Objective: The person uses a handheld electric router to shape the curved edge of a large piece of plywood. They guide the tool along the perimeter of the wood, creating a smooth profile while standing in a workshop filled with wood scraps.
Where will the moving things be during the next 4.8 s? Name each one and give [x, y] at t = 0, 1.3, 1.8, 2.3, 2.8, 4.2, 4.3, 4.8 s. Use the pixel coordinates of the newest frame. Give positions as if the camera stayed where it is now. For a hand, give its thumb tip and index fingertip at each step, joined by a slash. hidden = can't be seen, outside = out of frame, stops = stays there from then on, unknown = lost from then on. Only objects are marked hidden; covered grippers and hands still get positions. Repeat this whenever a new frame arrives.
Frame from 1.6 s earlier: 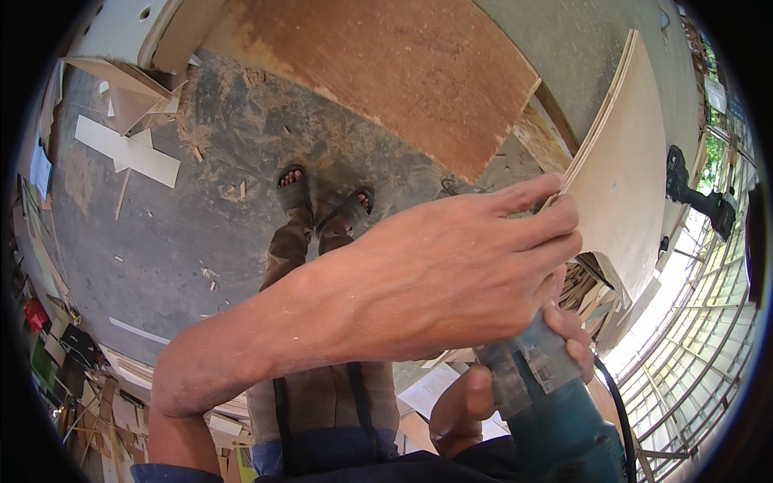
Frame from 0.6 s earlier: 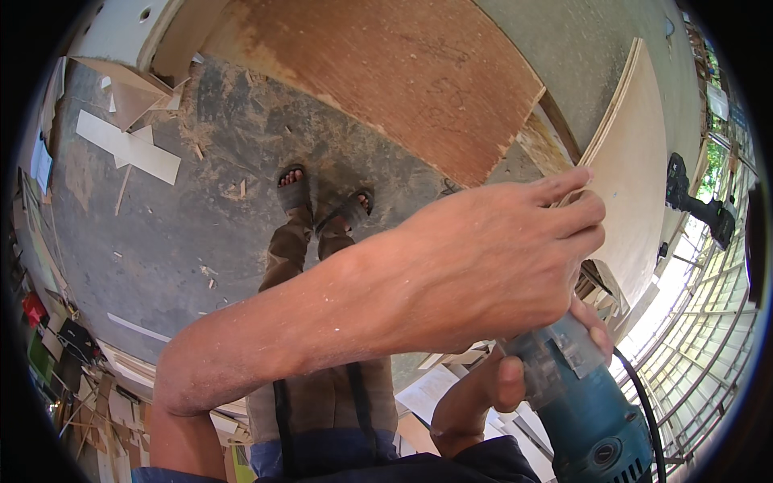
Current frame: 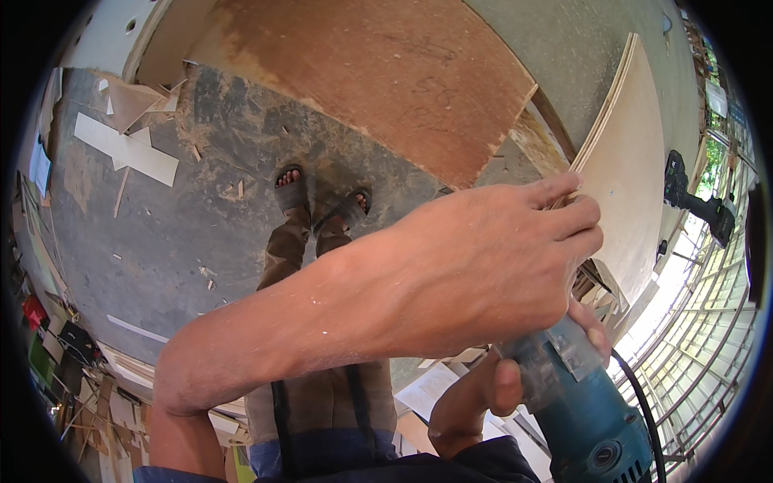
teal electric trim router: [580, 405] [598, 400] [606, 402] [604, 441] [549, 473] [612, 407] [612, 406] [604, 408]
left hand: [519, 289]/[516, 284] [538, 285]/[538, 274] [539, 279]/[557, 267] [472, 310]/[565, 263] [522, 273]/[564, 225] [612, 442]/[636, 436] [613, 441]/[637, 434] [601, 436]/[614, 437]
right hand: [505, 363]/[601, 314] [508, 371]/[620, 316] [513, 364]/[613, 305] [522, 389]/[627, 348] [531, 456]/[561, 442] [592, 373]/[596, 367] stops

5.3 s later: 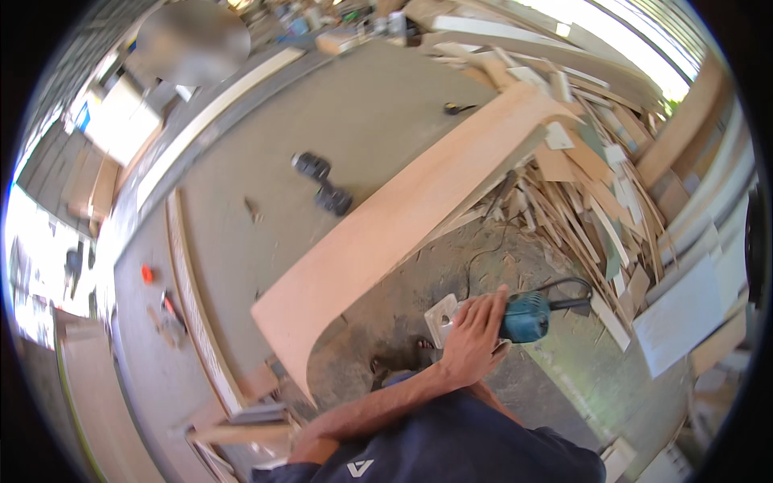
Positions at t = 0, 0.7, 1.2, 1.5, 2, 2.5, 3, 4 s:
teal electric trim router: [505, 319] [369, 376] [244, 446] [207, 438] [191, 391] [193, 380] stops
left hand: [504, 347]/[502, 286] [386, 372]/[385, 351] [253, 450]/[253, 430] [214, 437]/[217, 430] [195, 389]/[199, 382] [195, 385]/[198, 369] [183, 377]/[174, 358] [306, 379]/[299, 374]
right hand: [439, 342]/[446, 322] [421, 405]/[415, 392] [378, 388]/[381, 379] [376, 391]/[381, 388] [403, 427]/[408, 428] [401, 432]/[405, 432] [400, 440]/[404, 443] [480, 417]/[480, 418]

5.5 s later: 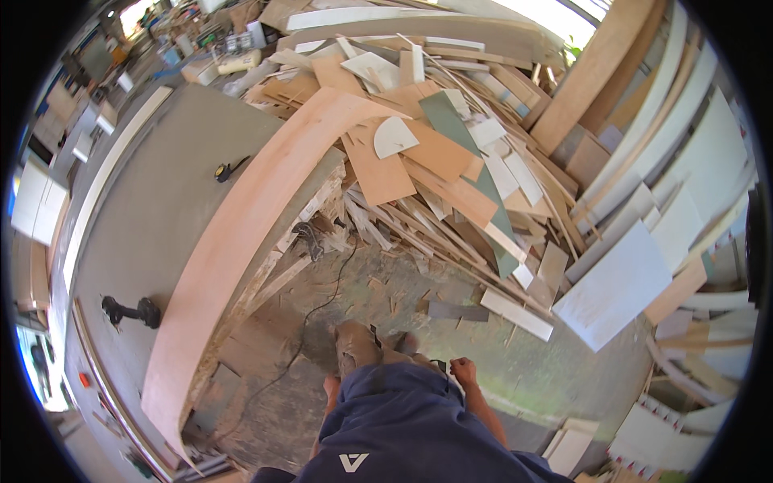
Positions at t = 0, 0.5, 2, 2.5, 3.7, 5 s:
large curved plywood piece: [236, 235] [236, 235] [236, 235] [236, 235] [226, 297] [245, 329]
long green laminate sheet: [473, 169] [473, 169] [490, 145] [521, 87] [123, 310] [90, 331]
left hand: [341, 374]/[334, 372] [328, 351]/[328, 352] [433, 378]/[425, 385] [423, 359]/[417, 367] [215, 370]/[198, 373] [209, 387]/[199, 371]
right hand: [450, 359]/[451, 363] [489, 310]/[489, 312] [502, 183]/[503, 180] [541, 104]/[548, 105] [148, 270]/[126, 255] [108, 345]/[89, 325]

